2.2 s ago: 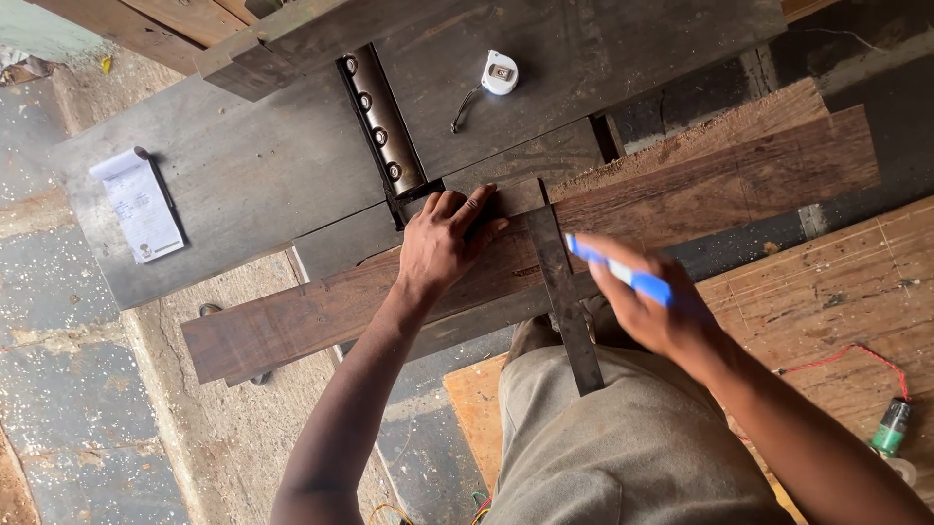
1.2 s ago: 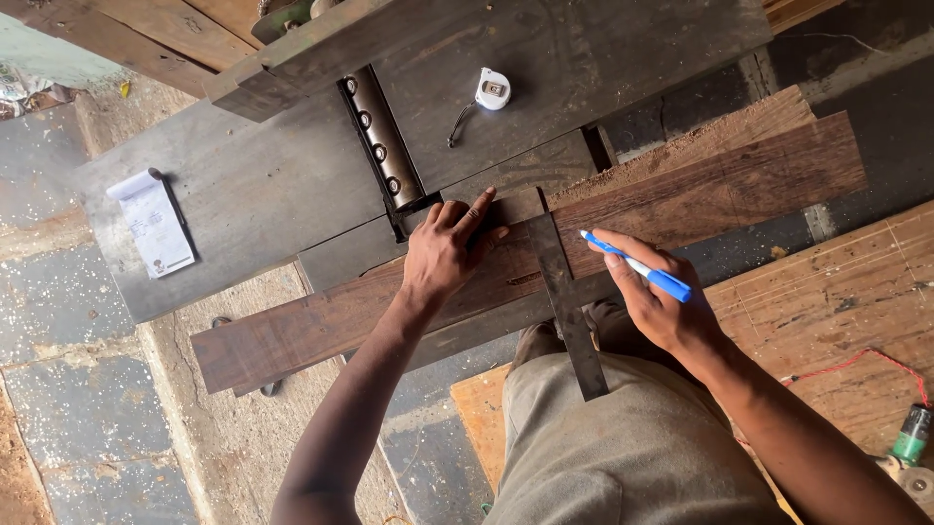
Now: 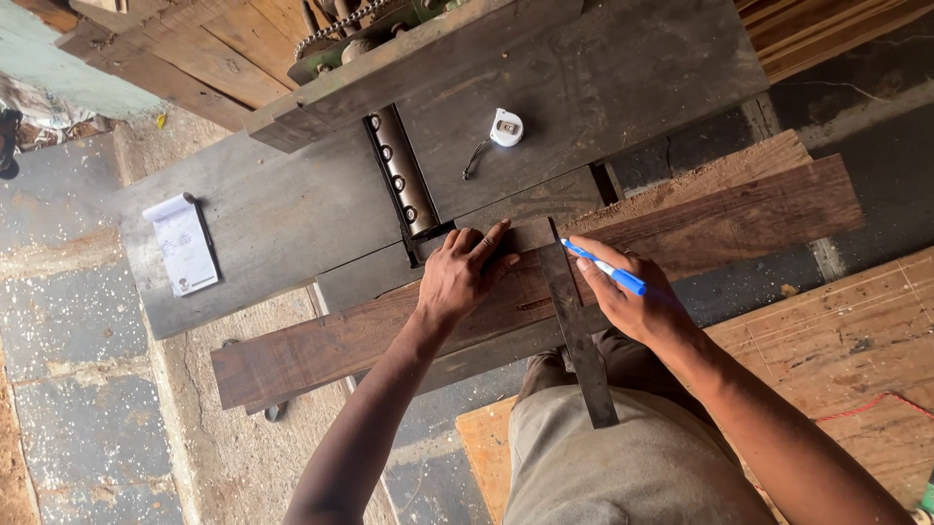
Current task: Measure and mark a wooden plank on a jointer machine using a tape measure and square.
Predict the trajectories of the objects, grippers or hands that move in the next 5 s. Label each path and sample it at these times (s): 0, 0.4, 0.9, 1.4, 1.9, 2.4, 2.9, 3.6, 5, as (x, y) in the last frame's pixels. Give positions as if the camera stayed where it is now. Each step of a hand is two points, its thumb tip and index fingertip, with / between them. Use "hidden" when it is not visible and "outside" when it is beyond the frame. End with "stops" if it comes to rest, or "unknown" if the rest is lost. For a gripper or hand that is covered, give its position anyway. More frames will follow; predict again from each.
blue and white pen: (604, 267) (632, 324) (656, 386) (734, 338) (717, 207) (459, 249) (314, 394) (293, 403) (272, 419)
metal try square: (569, 306) (569, 308) (577, 313) (518, 363) (412, 362) (379, 379) (378, 382) (374, 385) (386, 376)
left hand: (515, 263)/(505, 221) (515, 262)/(504, 222) (518, 267)/(504, 230) (534, 262)/(512, 244) (481, 312)/(455, 316) (416, 345)/(407, 357) (399, 346)/(401, 358) (390, 350)/(396, 362) (392, 331)/(393, 317)
right hand: (583, 262)/(574, 238) (602, 309)/(591, 286) (634, 383)/(621, 360) (701, 335)/(683, 317) (723, 199)/(708, 185) (449, 261)/(450, 233) (303, 395)/(301, 378) (286, 405)/(288, 392) (282, 437)/(290, 431)

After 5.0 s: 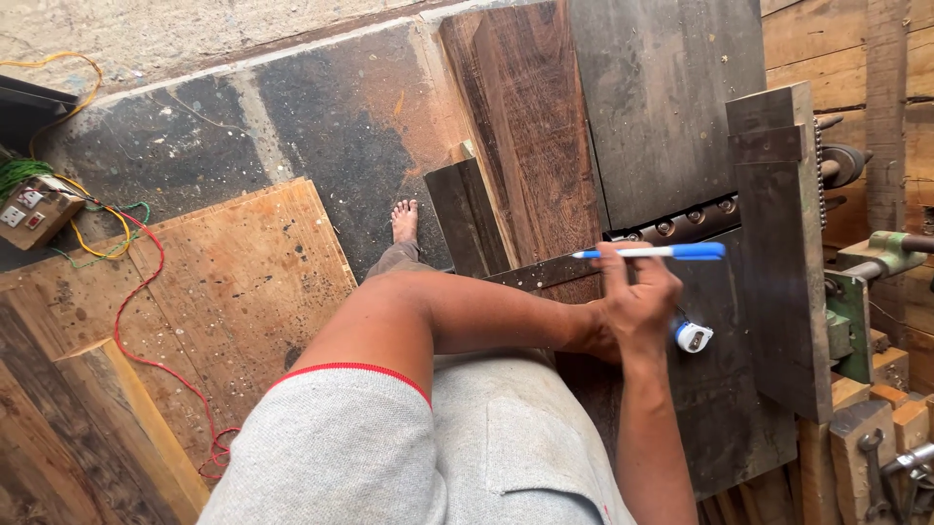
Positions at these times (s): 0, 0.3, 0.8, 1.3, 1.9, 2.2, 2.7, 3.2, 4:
blue and white pen: (649, 252) (620, 249) (594, 297) (799, 264) (824, 353) (784, 351) (670, 261) (635, 223) (652, 239)
metal try square: (562, 270) (547, 279) (546, 295) (569, 272) (560, 265) (555, 264) (550, 265) (545, 260) (573, 262)
left hand: (653, 341)/(663, 339) (653, 303)/(660, 299) (635, 290)/(645, 298) (646, 347)/(634, 339) (639, 342)/(633, 328) (640, 335)/(641, 318) (646, 333)/(658, 317) (638, 342)/(643, 330) (659, 369)/(658, 354)
right hand: (612, 246)/(609, 248) (575, 248)/(579, 252) (581, 267)/(588, 272) (724, 227)/(710, 226) (823, 323)/(794, 295) (773, 313)/(753, 292) (629, 243)/(623, 240) (592, 219)/(591, 220) (632, 223)/(639, 234)

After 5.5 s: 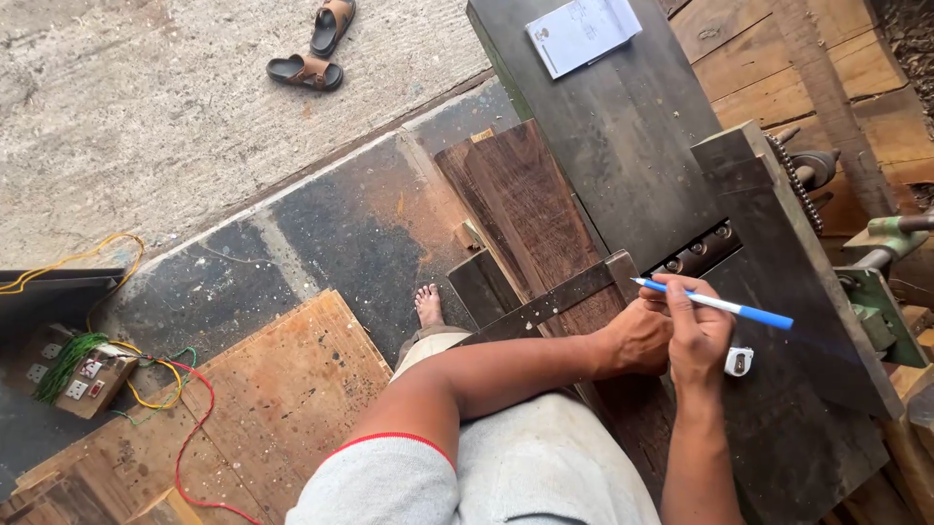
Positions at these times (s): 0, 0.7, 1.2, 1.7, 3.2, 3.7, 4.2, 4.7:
blue and white pen: (712, 302) (607, 269) (661, 235) (711, 264) (648, 487) outside (615, 508) (666, 481)
metal try square: (562, 298) (536, 297) (552, 281) (559, 293) (612, 392) (612, 392) (612, 392) (664, 414)
white and blue tape measure: (738, 362) (738, 362) (738, 362) hidden (602, 467) (544, 487) (559, 435) (594, 199)
left hand: (672, 348)/(672, 336) (667, 343)/(667, 334) (664, 340)/(671, 336) (655, 348)/(656, 337) outside/(667, 503) outside (598, 519)/(620, 470) (640, 247)/(647, 244)
right hand: (680, 283)/(664, 278) (567, 267)/(564, 267) (611, 234)/(614, 238) (674, 244)/(676, 246) (617, 494)/(631, 482) outside (577, 472)/(608, 478) (640, 443)/(689, 467)

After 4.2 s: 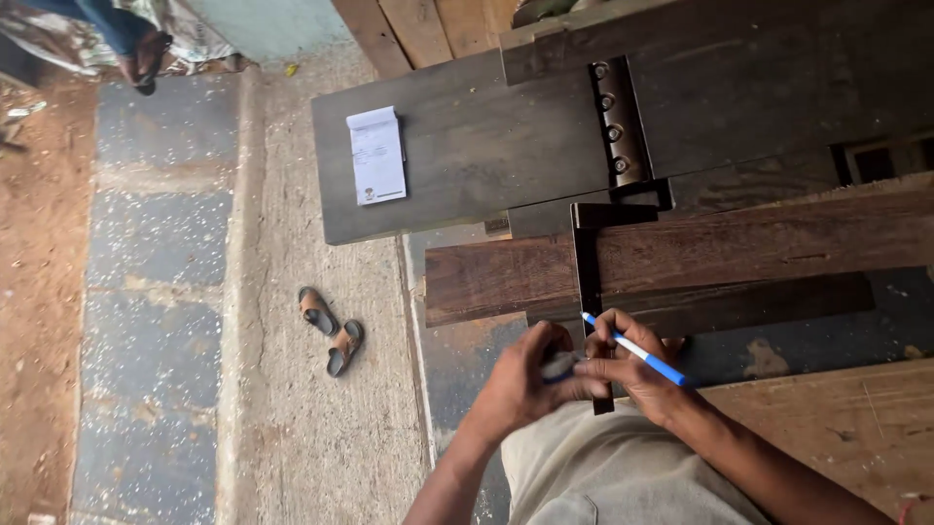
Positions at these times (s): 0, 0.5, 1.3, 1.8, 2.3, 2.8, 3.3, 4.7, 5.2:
blue and white pen: (635, 349) (620, 296) (714, 330) (741, 301) (710, 288) (618, 247) (580, 238) (770, 292) hidden
metal try square: (588, 277) (596, 260) (685, 264) (689, 242) stops
white and blue tape measure: (558, 366) (414, 258) (448, 251) (442, 245) (441, 244) (442, 244) (444, 242) hidden (416, 222)
left hand: (585, 384)/(559, 346) (435, 252)/(433, 246) (464, 249)/(464, 238) (463, 236)/(459, 232) (459, 234)/(459, 229) (457, 234)/(456, 230) (453, 232)/(452, 230) (482, 184)/(443, 144) (552, 195)/(552, 187)
right hand: (584, 369)/(604, 342) (581, 304)/(612, 273) (682, 296)/(701, 305) (700, 280)/(727, 278) (685, 255)/(675, 242) (585, 238)/(568, 235) (539, 236)/(537, 233) (728, 292)/(735, 285) unknown

